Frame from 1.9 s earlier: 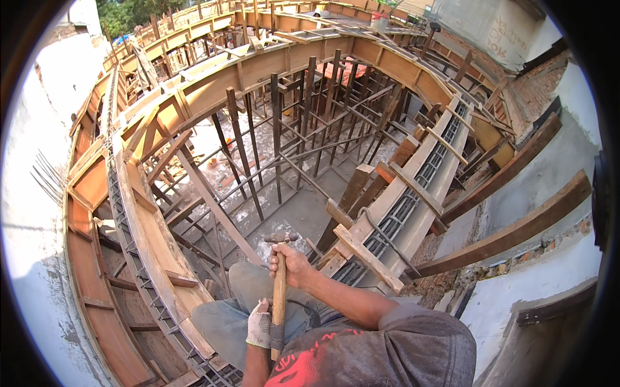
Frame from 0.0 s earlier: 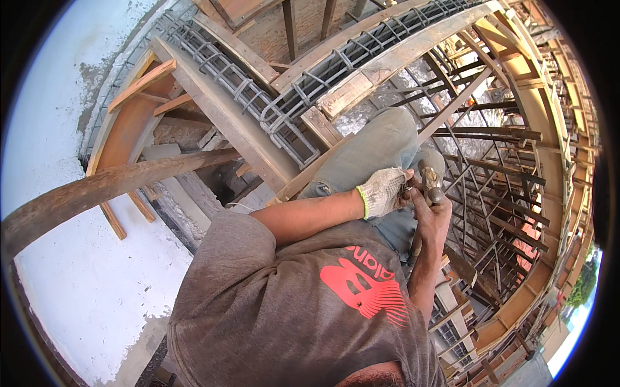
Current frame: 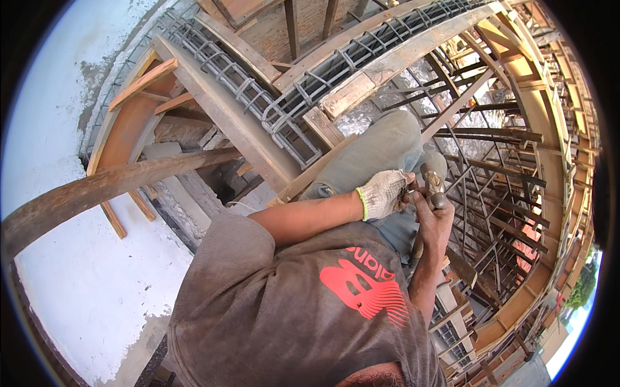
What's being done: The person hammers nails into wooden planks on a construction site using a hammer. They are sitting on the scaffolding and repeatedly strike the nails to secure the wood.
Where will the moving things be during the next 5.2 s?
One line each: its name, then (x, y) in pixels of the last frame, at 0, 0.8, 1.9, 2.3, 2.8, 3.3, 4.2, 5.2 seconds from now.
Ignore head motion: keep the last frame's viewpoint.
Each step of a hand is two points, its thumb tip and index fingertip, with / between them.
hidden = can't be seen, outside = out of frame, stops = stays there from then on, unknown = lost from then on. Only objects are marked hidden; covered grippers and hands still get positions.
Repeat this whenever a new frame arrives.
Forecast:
ball-peen hammer with wooden handle: (431, 193) (418, 213) (382, 178) (393, 185) (397, 187) (407, 193) (459, 102) (418, 85)
left hand: (406, 173)/(409, 181) (345, 162)/(341, 167) (381, 181)/(374, 189) (377, 194)/(370, 196) (378, 196)/(374, 198) (370, 184)/(366, 186) (397, 59)/(391, 56) (396, 64)/(390, 60)
right hand: (416, 193)/(417, 191) (405, 206)/(407, 209) (375, 193)/(380, 190) (384, 198)/(382, 181) (384, 199)/(384, 171) (391, 182)/(391, 182) (451, 104)/(448, 80) (417, 102)/(420, 76)

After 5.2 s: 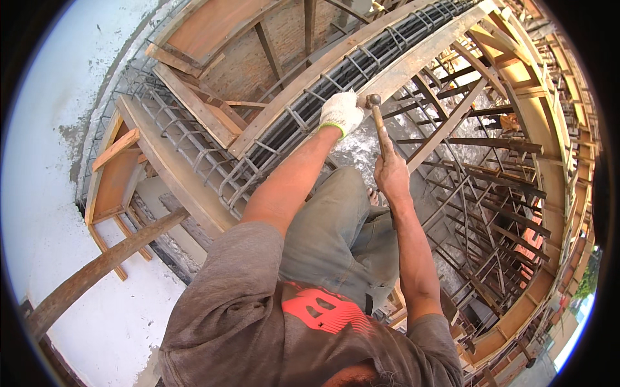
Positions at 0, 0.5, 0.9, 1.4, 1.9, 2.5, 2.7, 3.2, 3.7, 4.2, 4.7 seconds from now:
ball-peen hammer with wooden handle: (384, 138) (388, 136) (383, 213) (388, 157) (385, 156) (369, 173) (368, 172) (373, 173) (370, 168) (374, 165) (375, 163)
left hand: (359, 110)/(353, 105) (354, 110)/(348, 106) (352, 106)/(343, 101) (345, 106)/(336, 102) (341, 103)/(332, 97) (344, 107)/(333, 92) (345, 107)/(335, 99) stops
right hand: (382, 158)/(385, 127) (381, 157)/(397, 128) (384, 199)/(383, 198) (391, 147)/(391, 146) (391, 148)/(391, 146) (369, 173)/(372, 166) (367, 175)/(372, 163) (371, 175)/(369, 170) (371, 173)/(369, 172) (375, 170)/(381, 152) (375, 164)/(388, 144)

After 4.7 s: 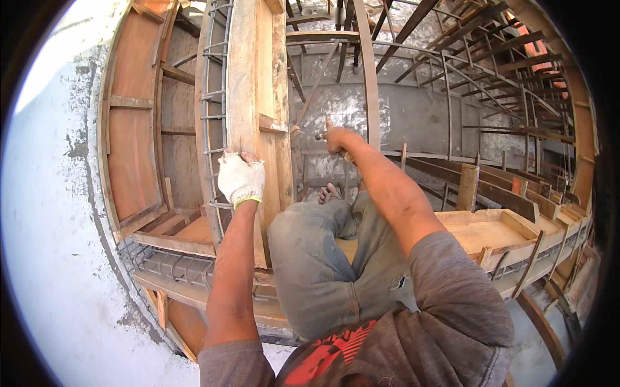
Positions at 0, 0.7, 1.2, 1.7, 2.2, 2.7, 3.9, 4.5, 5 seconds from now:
ball-peen hammer with wooden handle: (337, 147) (341, 149) (343, 148) (342, 149) (343, 149) (339, 150) (329, 165) (283, 184) (289, 174)
right hand: (336, 148)/(331, 118) (340, 147)/(334, 122) (338, 139)/(331, 113) (338, 142)/(332, 116) (339, 144)/(332, 120) (336, 147)/(330, 122) (319, 164)/(316, 153) (265, 190)/(264, 185) (271, 181)/(272, 176)

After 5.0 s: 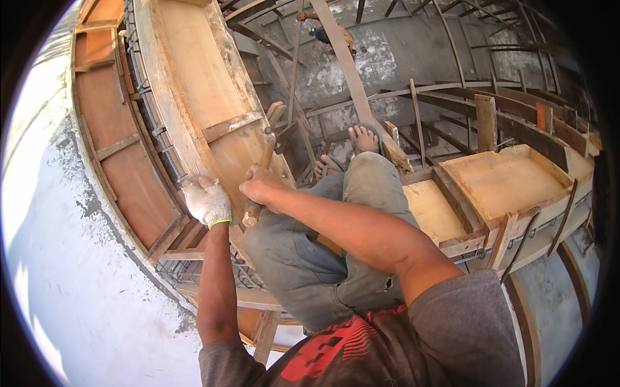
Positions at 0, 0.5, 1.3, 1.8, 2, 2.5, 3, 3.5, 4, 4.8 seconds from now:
ball-peen hammer with wooden handle: (262, 172) (267, 172) (273, 157) (254, 138) (251, 145) (224, 176) (223, 175) (237, 164) (219, 171) (359, 309)
small steel nail: hidden hidden (204, 161) (209, 154) (209, 149) (213, 145) (213, 143) hidden hidden hidden
left hand: (201, 177)/(200, 181) (203, 175)/(201, 176) (203, 171)/(203, 170) (214, 167)/(210, 167) (216, 161)/(212, 164) (220, 154)/(213, 158) (219, 154)/(213, 158) (216, 162)/(210, 163) (196, 164)/(199, 167) (354, 316)/(356, 305)
right hand: (243, 188)/(246, 179) (249, 179)/(251, 173) (261, 170)/(267, 134) (276, 170)/(264, 148) (273, 175)/(275, 157) (260, 195)/(226, 172) (257, 193)/(222, 168) (263, 181)/(239, 151) (260, 195)/(244, 163) (358, 317)/(352, 308)

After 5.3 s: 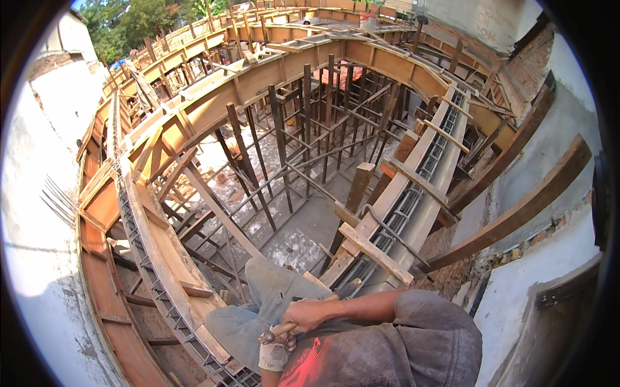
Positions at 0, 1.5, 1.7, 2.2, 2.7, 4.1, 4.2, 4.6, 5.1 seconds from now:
ball-peen hammer with wooden handle: (294, 322) (286, 309) (279, 311) (280, 304) (283, 305) (283, 303) (282, 303) (281, 302) (299, 291)
left hand: (281, 332)/(288, 327) (291, 312)/(290, 303) (281, 311)/(283, 305) (270, 309)/(278, 299) (273, 310)/(279, 300) (280, 309)/(283, 295) (273, 309)/(282, 295) (271, 311)/(280, 294) (277, 303)/(286, 296)
right hand: (295, 332)/(292, 327) (291, 316)/(273, 308) (286, 317)/(275, 310) (284, 314)/(280, 303) (284, 316)/(277, 303) (287, 313)/(286, 306) (288, 312)/(285, 307) (286, 312)/(280, 304) (284, 297)/(286, 297)

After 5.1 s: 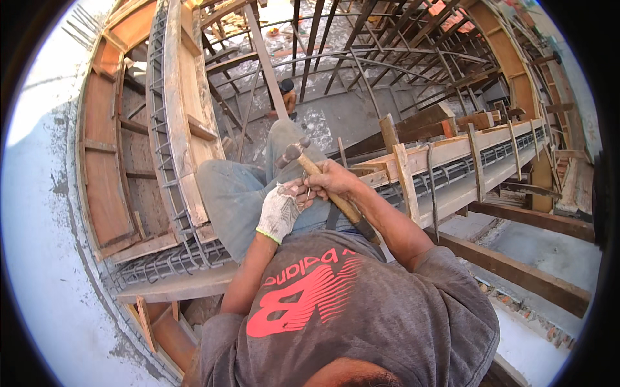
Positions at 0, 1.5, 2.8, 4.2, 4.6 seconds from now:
ball-peen hammer with wooden handle: (325, 184) (325, 184) (314, 181) (307, 187) (316, 182)
small steel nail: (309, 191) (310, 193) (304, 197) (300, 202) hidden
left hand: (293, 185)/(305, 181) (304, 183)/(312, 179) (292, 177)/(306, 179) (294, 186)/(308, 197) (284, 177)/(295, 189)
right hand: (306, 182)/(306, 183) (308, 186)/(307, 185) (308, 188)/(303, 183) (311, 196)/(307, 193) (309, 190)/(305, 186)

